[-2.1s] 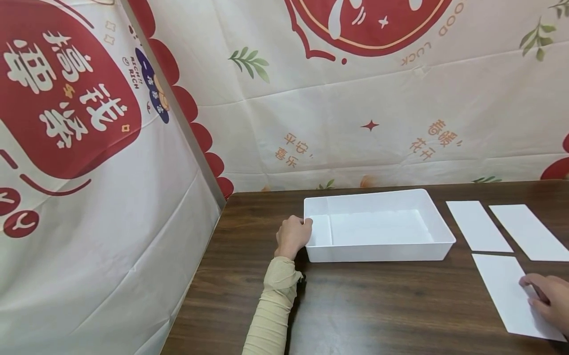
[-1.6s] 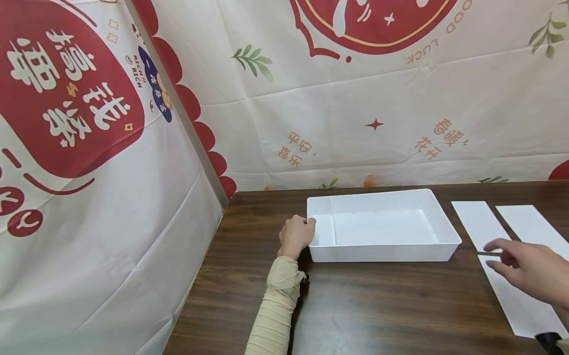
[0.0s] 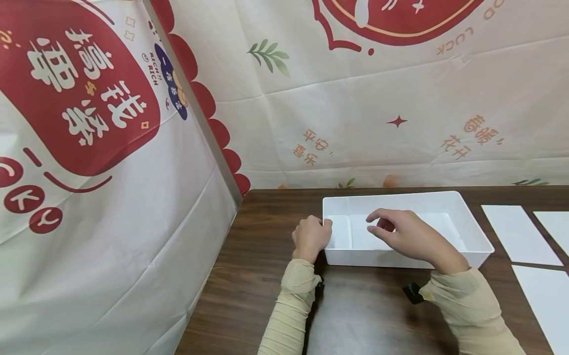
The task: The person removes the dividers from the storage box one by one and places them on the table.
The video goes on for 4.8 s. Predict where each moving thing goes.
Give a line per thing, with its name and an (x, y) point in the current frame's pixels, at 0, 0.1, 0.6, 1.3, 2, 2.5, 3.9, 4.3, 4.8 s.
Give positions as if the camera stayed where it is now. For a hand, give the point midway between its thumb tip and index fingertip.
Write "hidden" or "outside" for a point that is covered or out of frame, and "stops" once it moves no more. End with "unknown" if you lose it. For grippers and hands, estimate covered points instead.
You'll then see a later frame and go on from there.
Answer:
right hand: (376, 228) (374, 228) (364, 223) (356, 221) (350, 230) (352, 230) (354, 229) stops

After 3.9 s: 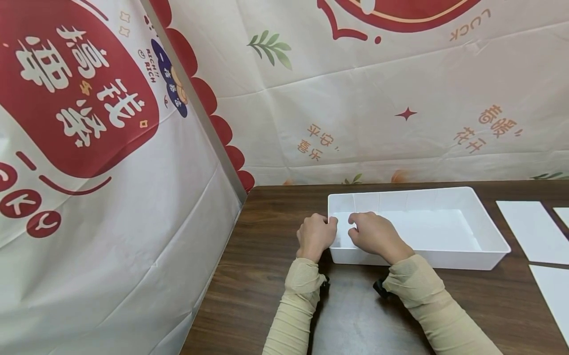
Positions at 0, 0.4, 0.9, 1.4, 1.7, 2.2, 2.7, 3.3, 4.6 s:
right hand: (361, 228) (361, 227) (361, 224) (361, 222) (361, 220) (361, 218) (360, 216) (360, 214) (361, 210)

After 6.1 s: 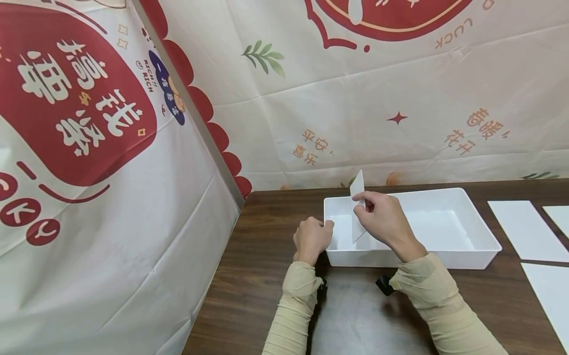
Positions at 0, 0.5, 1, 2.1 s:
white plastic divider: (357, 207) (359, 206) (391, 201) hidden
right hand: (366, 204) (370, 203) (402, 197) unknown

